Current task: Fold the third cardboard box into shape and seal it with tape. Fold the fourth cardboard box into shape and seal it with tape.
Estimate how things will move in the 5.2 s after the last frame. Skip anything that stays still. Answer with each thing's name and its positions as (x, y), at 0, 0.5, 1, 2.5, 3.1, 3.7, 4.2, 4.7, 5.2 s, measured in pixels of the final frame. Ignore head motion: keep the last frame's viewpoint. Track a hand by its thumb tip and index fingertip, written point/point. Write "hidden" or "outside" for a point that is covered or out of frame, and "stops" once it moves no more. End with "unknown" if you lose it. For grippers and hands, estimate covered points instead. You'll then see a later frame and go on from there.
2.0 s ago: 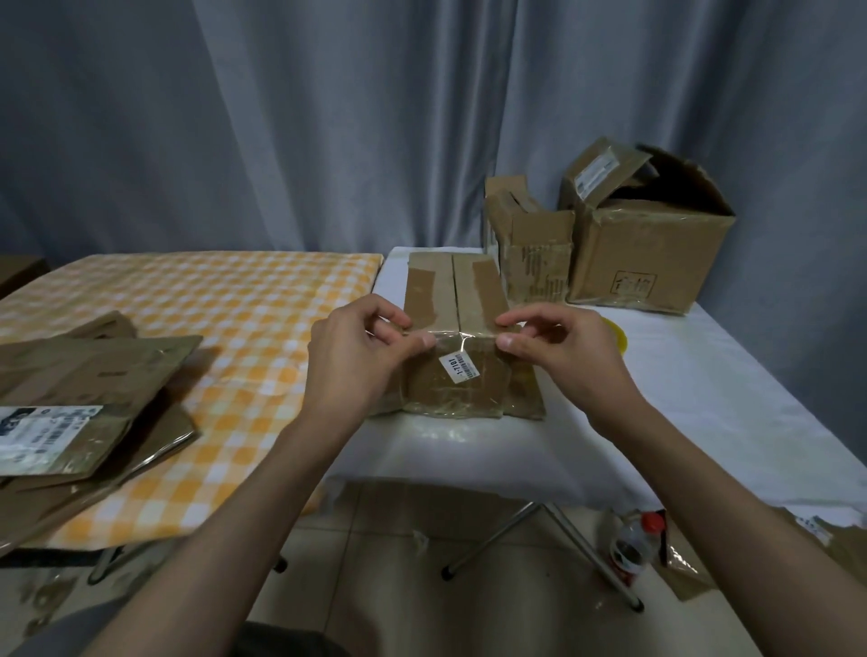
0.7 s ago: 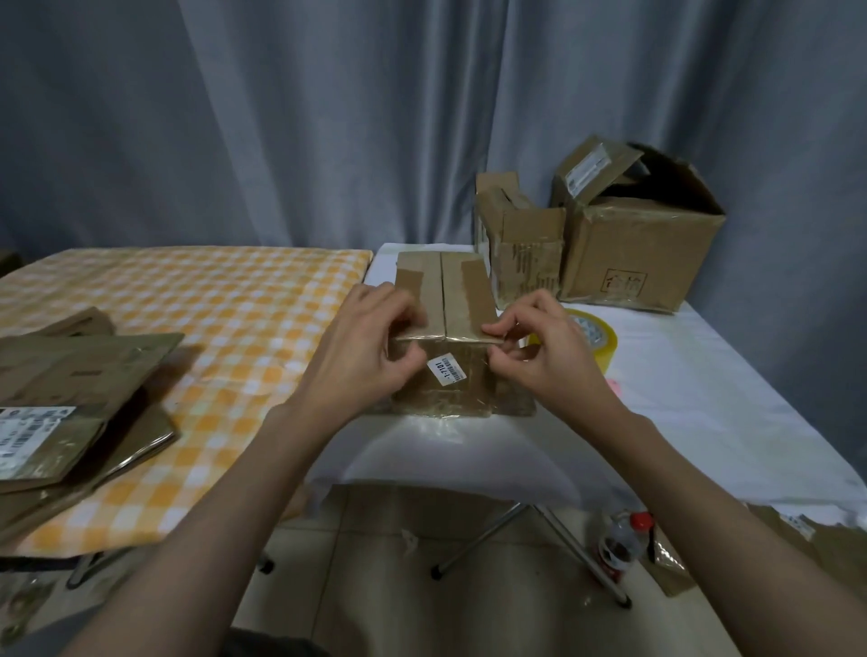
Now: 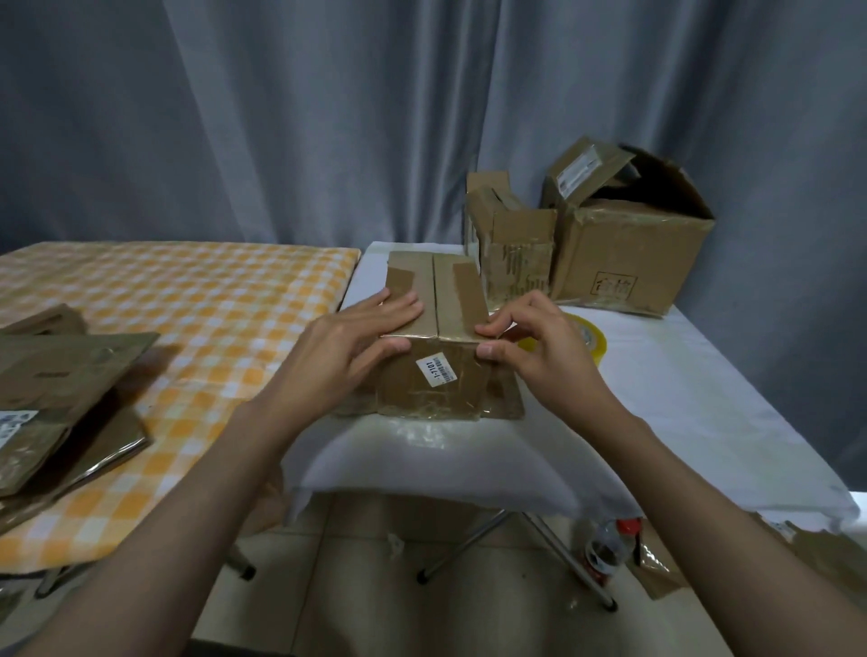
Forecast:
small cardboard box with small white sticker: (433, 339) (433, 329) (443, 243) (431, 264) (442, 239) stops
cardboard box with white shipping label, marked 4-2-3: (41, 404) (41, 404) (41, 404) (41, 404) (41, 404) (41, 404) (62, 433) (250, 310) (432, 331)
left hand: (407, 338)/(415, 292) (392, 276)/(377, 259) (400, 269)/(390, 226) (434, 292)/(415, 225) (437, 262)/(414, 200) (117, 330)/(79, 301) (66, 444)/(2, 426) (153, 388)/(150, 306) (432, 348)/(439, 331)
right hand: (479, 347)/(484, 338) (473, 309)/(487, 284) (507, 249)/(491, 253) (450, 289)/(456, 246) (460, 252)/(474, 200) (214, 317)/(229, 297) (112, 382)/(137, 383) (324, 291)/(310, 272) (574, 277)/(502, 300)

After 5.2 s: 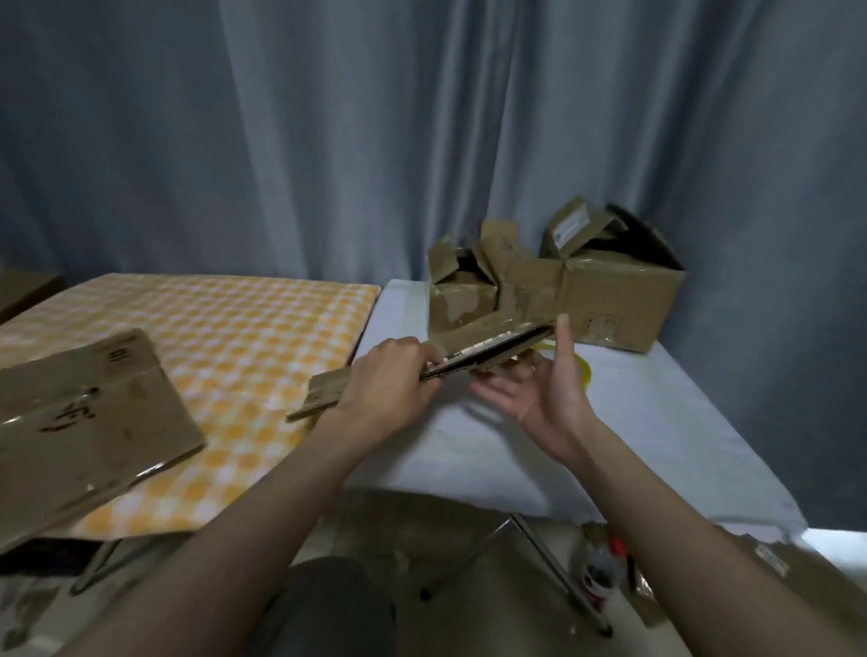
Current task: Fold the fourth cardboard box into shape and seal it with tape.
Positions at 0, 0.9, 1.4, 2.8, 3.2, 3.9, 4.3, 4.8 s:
cardboard box with white shipping label, marked 4-2-3: (440, 358) (442, 343) (436, 343) (465, 390) (444, 382) (413, 409) stops
left hand: (440, 370)/(446, 357) (421, 293)/(425, 311) (398, 286)/(392, 304) (425, 338)/(394, 342) (406, 340)/(400, 326) (406, 409)/(388, 325) (412, 405)/(389, 290) (411, 407)/(396, 345)
right hand: (553, 316)/(498, 333) (482, 340)/(496, 317) (463, 310)/(466, 312) (493, 348)/(514, 337) (481, 349)/(499, 335) (481, 372)/(482, 352) (483, 371)/(489, 349) (477, 333)/(492, 314)

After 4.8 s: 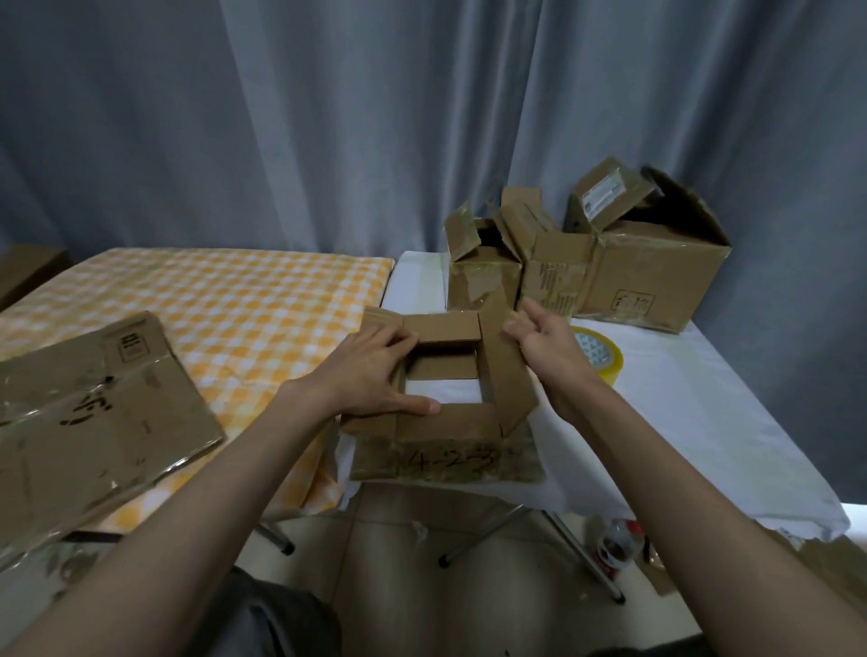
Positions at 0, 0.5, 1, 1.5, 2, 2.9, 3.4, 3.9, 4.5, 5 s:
cardboard box with white shipping label, marked 4-2-3: (442, 400) (438, 401) (442, 398) (458, 393) (471, 392) (491, 384) stops
yellow roll of packing tape: (588, 358) (588, 358) (588, 358) (588, 358) (574, 360) (561, 312) (559, 314) (553, 293) (522, 331) (509, 320)
left hand: (439, 405)/(418, 331) (416, 323)/(414, 298) (454, 439)/(439, 340) (512, 432)/(446, 334) (529, 432)/(469, 338) (519, 358)/(497, 313) (543, 280)/(547, 271) (464, 222)/(474, 227) (430, 285)/(437, 284) (419, 306)/(429, 299)
right hand: (506, 321)/(521, 298) (451, 363)/(454, 333) (457, 362)/(456, 332) (468, 349)/(457, 321) (569, 363)/(567, 342) (572, 336)/(564, 304) (569, 324)/(556, 290) (557, 215)/(558, 265) (516, 347)/(541, 300) (511, 339)/(539, 315)

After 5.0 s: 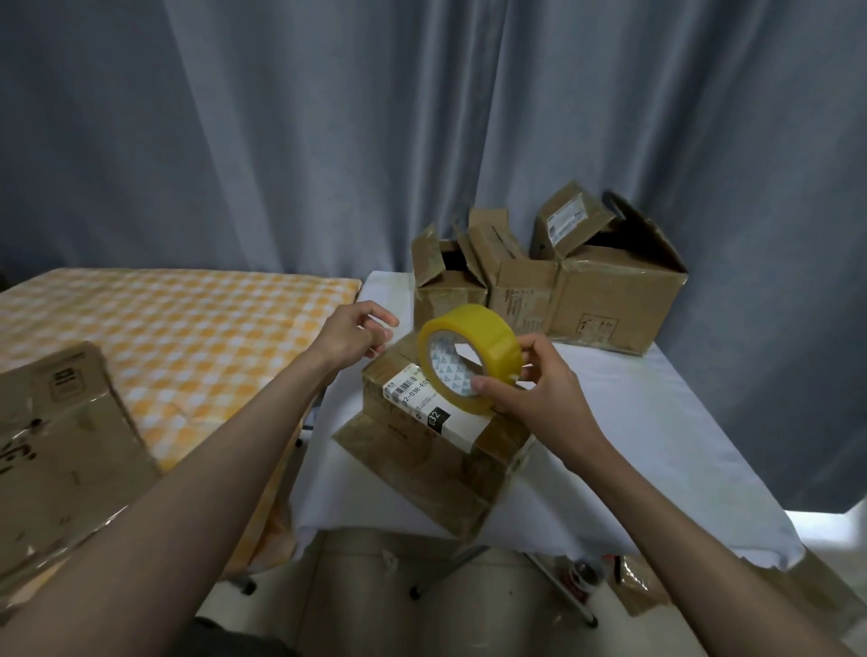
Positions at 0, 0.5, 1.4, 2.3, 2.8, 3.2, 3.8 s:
cardboard box with white shipping label, marked 4-2-3: (438, 427) (435, 422) (434, 429) (446, 441) (452, 439) (449, 419) (462, 430)
yellow roll of packing tape: (469, 358) (455, 350) (456, 349) (526, 387) (520, 383) (514, 364) (578, 445)
left hand: (381, 336)/(391, 329) (377, 343)/(395, 343) (394, 370)/(429, 341) (408, 377)/(432, 339) (443, 404)/(446, 350) (440, 390)/(437, 339) (448, 398)/(447, 347)
right hand: (471, 377)/(500, 350) (457, 366)/(483, 330) (466, 366)/(477, 334) (527, 378)/(542, 363) (521, 408)/(530, 399) (522, 379)/(534, 377) (570, 435)/(588, 430)

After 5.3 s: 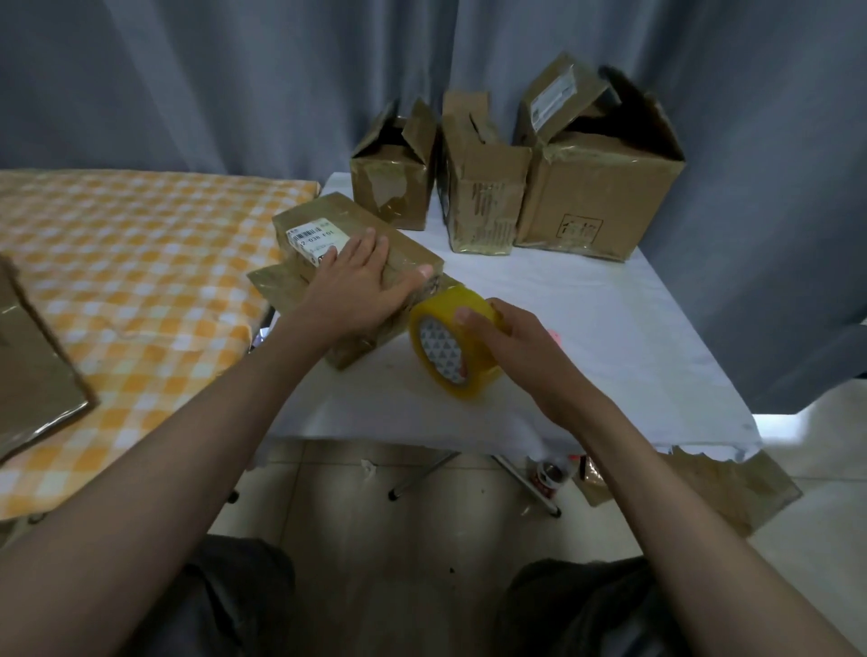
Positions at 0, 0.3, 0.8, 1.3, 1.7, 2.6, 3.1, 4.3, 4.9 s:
cardboard box with white shipping label, marked 4-2-3: (349, 275) (352, 267) (349, 268) (344, 264) (345, 263) (344, 264) (349, 272) (358, 258) (358, 258)
yellow roll of packing tape: (457, 341) (458, 339) (465, 347) (464, 345) (462, 344) (464, 344) (464, 344) (495, 357) (520, 294)
small pink box cutter: (553, 339) (538, 342) (528, 270) (440, 262) (452, 266) (439, 285) hidden hidden (498, 326)
left hand: (424, 270)/(382, 234) (437, 279)/(390, 237) (459, 287)/(391, 245) (465, 291)/(390, 244) (465, 292)/(391, 248) (430, 253)/(391, 255) (439, 288)/(388, 256) (481, 290)/(475, 299) (490, 220)/(477, 229)
right hand: (464, 302)/(458, 323) (538, 344)/(527, 331) (524, 284)/(516, 267) (449, 277)/(435, 268) (458, 279)/(446, 276) (426, 293)/(447, 298) (477, 292)/(477, 297) (485, 329)/(507, 280) (514, 278)/(522, 256)

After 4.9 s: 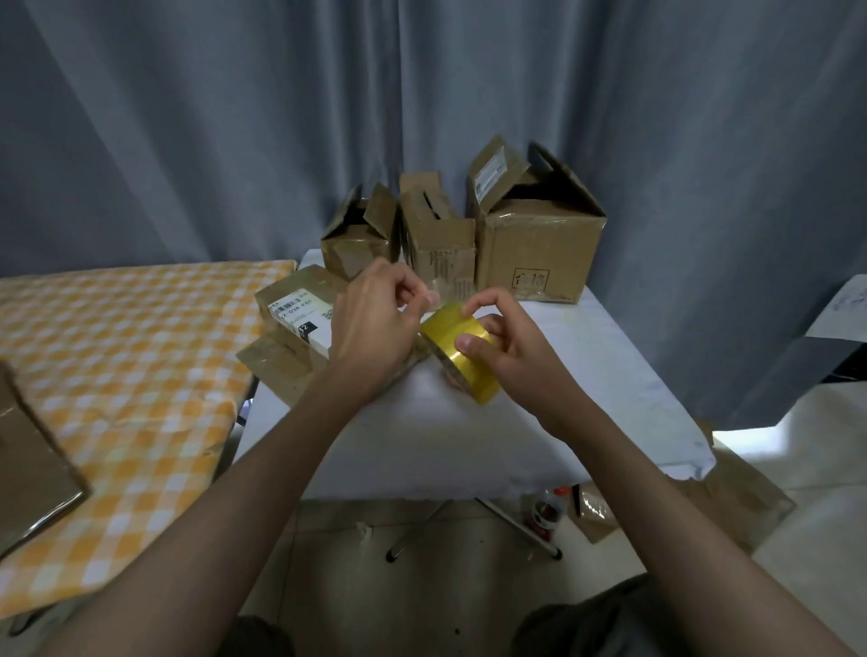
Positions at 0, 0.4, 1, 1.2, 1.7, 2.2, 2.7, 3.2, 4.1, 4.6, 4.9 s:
cardboard box with white shipping label, marked 4-2-3: (322, 332) (322, 332) (328, 337) (321, 333) (331, 343) (333, 345) (337, 394) (327, 391) (336, 406) stops
yellow roll of packing tape: (461, 352) (467, 342) (505, 343) (505, 343) (505, 343) (505, 343) (505, 343) (504, 344) (485, 379) (501, 402) (469, 404)
left hand: (434, 290)/(424, 299) (422, 314)/(408, 302) (383, 352)/(373, 323) (378, 347)/(372, 316) (343, 316)/(330, 284) (308, 290)/(281, 285) (301, 360)/(235, 350) (419, 351)/(410, 328) (449, 338)/(457, 328) (428, 321)/(431, 321) (398, 312)/(407, 313)
right hand: (460, 337)/(463, 318) (470, 340)/(476, 299) (473, 339)/(465, 321) (396, 332)/(380, 330) (374, 342)/(379, 347) (376, 333)/(383, 333) (407, 335)/(404, 325) (506, 363)/(502, 335) (502, 392)/(488, 367) (499, 345)/(501, 373) (470, 375)/(453, 404)

